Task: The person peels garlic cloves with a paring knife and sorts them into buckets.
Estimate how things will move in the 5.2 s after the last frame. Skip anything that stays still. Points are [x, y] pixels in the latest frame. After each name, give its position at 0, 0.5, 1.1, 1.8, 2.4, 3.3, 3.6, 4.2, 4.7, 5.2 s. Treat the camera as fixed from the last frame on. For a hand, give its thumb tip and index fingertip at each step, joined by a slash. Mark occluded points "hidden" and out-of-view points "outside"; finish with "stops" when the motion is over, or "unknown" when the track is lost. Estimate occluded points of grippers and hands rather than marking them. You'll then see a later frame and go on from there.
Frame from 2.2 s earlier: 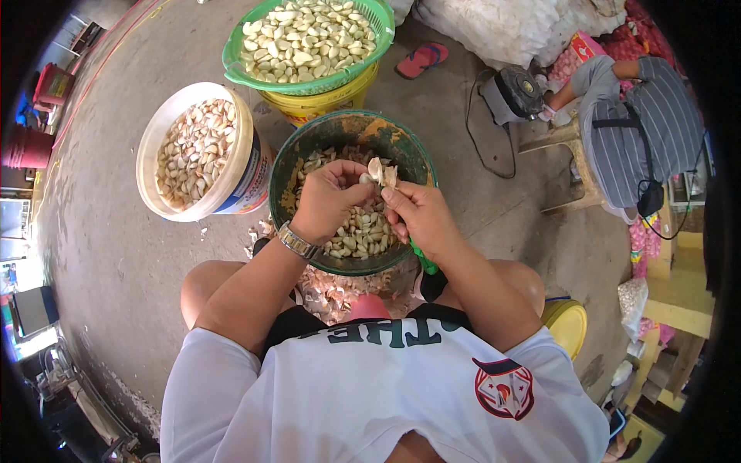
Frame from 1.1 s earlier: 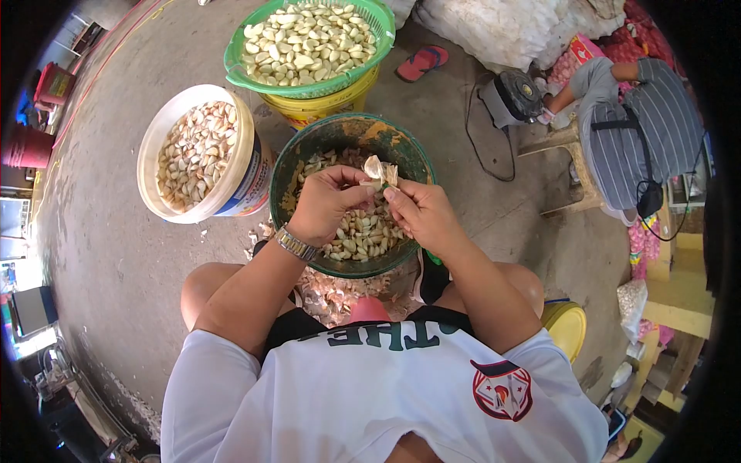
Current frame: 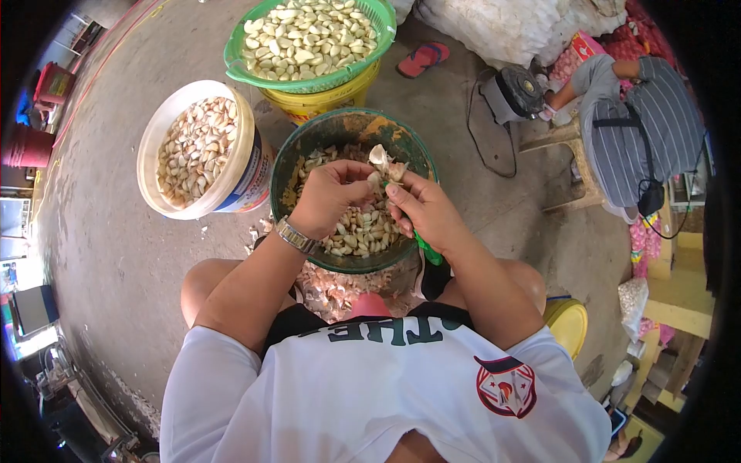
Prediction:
green utility knife: [417, 235] [418, 227] [443, 213] [464, 225] [418, 243] [415, 235] [414, 232] [418, 241] [417, 232] [419, 223]
garlic clove: [374, 178] [378, 174] [355, 164] hidden hidden hidden hidden hidden hidden hidden
garlic clove: hidden hidden hidden hidden [374, 183] [363, 177] [365, 178] [370, 182] [374, 183] [354, 165]
left hand: [371, 184]/[371, 177] [374, 180]/[375, 165] [345, 153]/[351, 158] [343, 199]/[346, 193] [377, 200]/[371, 183] [371, 196]/[357, 183] [368, 186]/[369, 177] [372, 184]/[370, 183] [367, 181]/[371, 179] [351, 164]/[364, 166]
right hand: [390, 186]/[384, 201] [404, 172]/[398, 190] [450, 155]/[435, 165] [465, 171]/[449, 180] [397, 196]/[388, 212] [379, 196]/[374, 204] [394, 181]/[391, 197] [385, 186]/[378, 193] [392, 183]/[391, 198] [408, 172]/[402, 188]

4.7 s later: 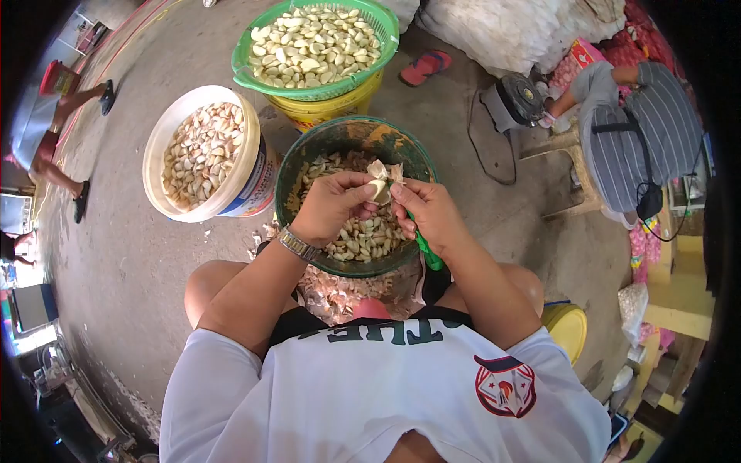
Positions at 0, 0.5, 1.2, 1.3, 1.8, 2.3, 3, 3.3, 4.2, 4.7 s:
green utility knife: [419, 236] [420, 227] [441, 234] [448, 226] [458, 226] [449, 233] [414, 239] [414, 233] [416, 228] [416, 235]
garlic clove: [377, 189] [359, 171] hidden hidden hidden hidden hidden hidden hidden hidden
left hand: [371, 186]/[375, 185] [356, 170]/[368, 172] [301, 39]/[298, 45] [317, 44]/[313, 44] [345, 211]/[345, 207] [358, 208]/[356, 207] [376, 200]/[367, 192] [374, 198]/[361, 189] [365, 184]/[368, 179] [368, 196]/[366, 194]
right hand: [395, 188]/[394, 204] [410, 178]/[404, 194] [428, 181]/[424, 198] [438, 177]/[431, 193] [451, 179]/[442, 194] [433, 184]/[429, 201] [393, 200]/[390, 218] [388, 200]/[388, 219] [399, 182]/[391, 198] [389, 196]/[386, 212]

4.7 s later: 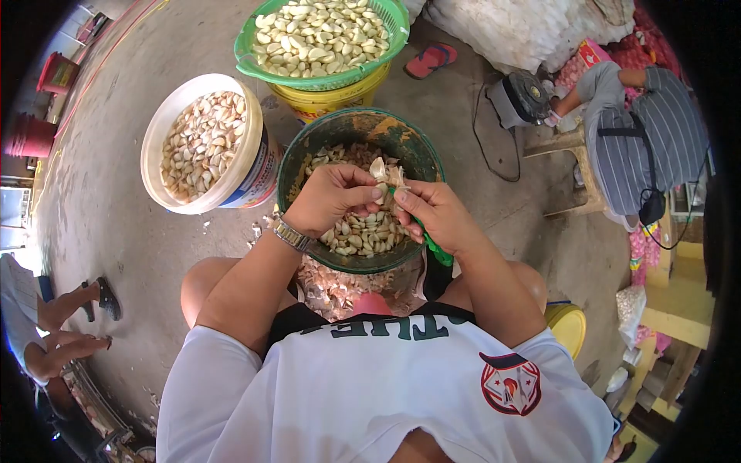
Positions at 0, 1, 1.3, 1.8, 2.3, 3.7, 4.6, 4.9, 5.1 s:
green utility knife: [425, 234] [427, 230] [437, 225] [418, 229] [418, 229] [470, 216] [500, 263] [475, 259] [470, 252]
garlic clove: [380, 191] [378, 174] [369, 165] [384, 175] [385, 176] hidden hidden hidden hidden
left hand: [376, 191]/[374, 189] [375, 175]/[382, 168] [360, 164]/[368, 160] [375, 173]/[385, 170] [376, 177]/[386, 172] [365, 199]/[366, 193] [347, 200]/[343, 195] [350, 219]/[343, 213] [346, 236]/[329, 227]
right hand: [398, 193]/[394, 209] [412, 185]/[407, 205] [430, 175]/[417, 185] [400, 198]/[391, 176] [398, 197]/[389, 172] [467, 172]/[450, 175] [395, 277]/[392, 268] [386, 254]/[391, 246] [393, 244]/[396, 235]

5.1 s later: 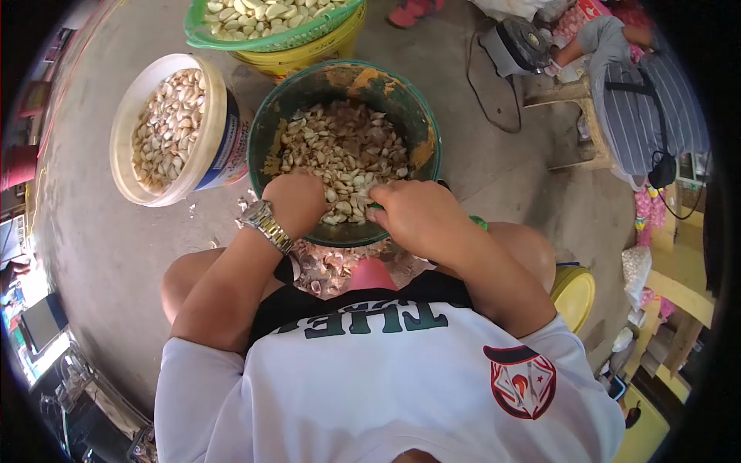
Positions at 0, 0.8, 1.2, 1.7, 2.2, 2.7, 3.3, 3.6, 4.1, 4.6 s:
green utility knife: [472, 221] [392, 215] [358, 213] [359, 223] [359, 230] [358, 229] [361, 208] [378, 165] [462, 144] [418, 178]
left hand: [327, 208]/[307, 200] [334, 183]/[343, 192] [328, 160]/[332, 181] [331, 164]/[335, 183] [332, 167]/[333, 186] [333, 166]/[333, 188] [333, 149]/[332, 172] [351, 112]/[353, 132] [358, 189]/[352, 177] [352, 141]/[358, 136]
right hand: [379, 216]/[383, 204] [357, 212]/[351, 203] [364, 173]/[369, 173] [627, 339]/[596, 343] [610, 433]/[593, 426] [605, 435]/[589, 427] [591, 384]/[583, 373] [388, 195]/[383, 174] [461, 140]/[456, 122] [410, 164]/[393, 139]

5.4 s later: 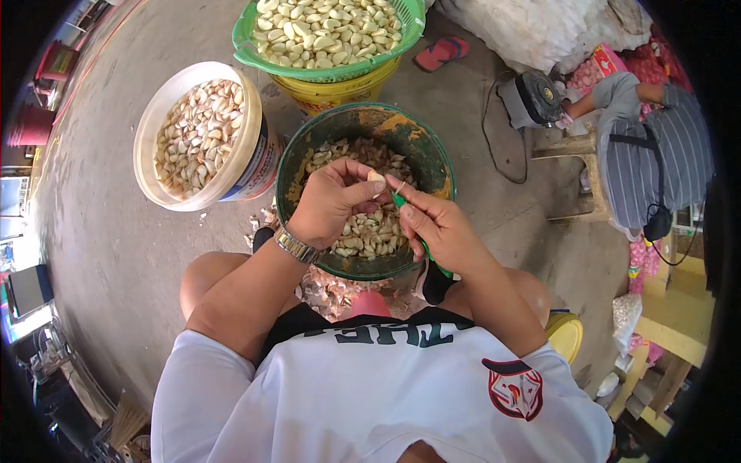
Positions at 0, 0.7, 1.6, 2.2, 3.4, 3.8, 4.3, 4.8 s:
green utility knife: [418, 231] [426, 230] [418, 229] [413, 230] [453, 212] [424, 235] [422, 214] [447, 213]
garlic clove: [376, 178] [381, 177] [378, 178] [378, 175] [390, 183] [390, 185] hidden hidden
left hand: [376, 183]/[372, 177] [370, 177]/[380, 171] [371, 177]/[378, 166] [373, 181]/[372, 169] [383, 193]/[395, 171] [384, 189]/[393, 170] [386, 234]/[387, 221] [338, 16]/[330, 13]
right hand: [402, 210]/[389, 182] [413, 193]/[398, 174] [410, 193]/[395, 177] [407, 195]/[390, 177] [456, 175]/[443, 154] [409, 206]/[398, 182] [420, 217]/[409, 199] [448, 222]/[443, 197]

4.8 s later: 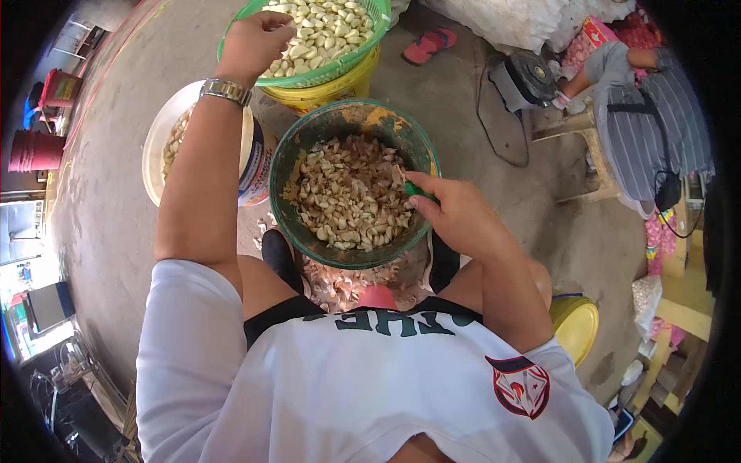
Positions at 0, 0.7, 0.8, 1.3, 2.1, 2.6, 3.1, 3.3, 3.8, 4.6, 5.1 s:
green utility knife: [417, 192] [425, 102] [432, 100] [467, 124] [441, 138] [405, 178] [396, 219] [397, 219] [398, 215] [400, 216] [372, 175]
garlic clove: hidden hidden hidden hidden hidden [359, 171] [350, 174] [346, 168] [349, 159] stops
left hand: [294, 27]/[290, 25] [290, 26]/[282, 14] [308, 32]/[317, 25] [341, 27]/[332, 26] [351, 180]/[356, 169] [366, 172]/[369, 165] [350, 176]/[355, 159] [344, 172]/[346, 158] [348, 168]/[351, 158] [354, 165]/[353, 164] [355, 165]/[356, 162]
right hand: [418, 201]/[413, 177] [423, 113]/[419, 81] [429, 113]/[425, 80] [465, 132]/[460, 102] [441, 151]/[438, 128] [399, 182]/[399, 167] [363, 183]/[350, 164] [367, 179]/[357, 160] stops

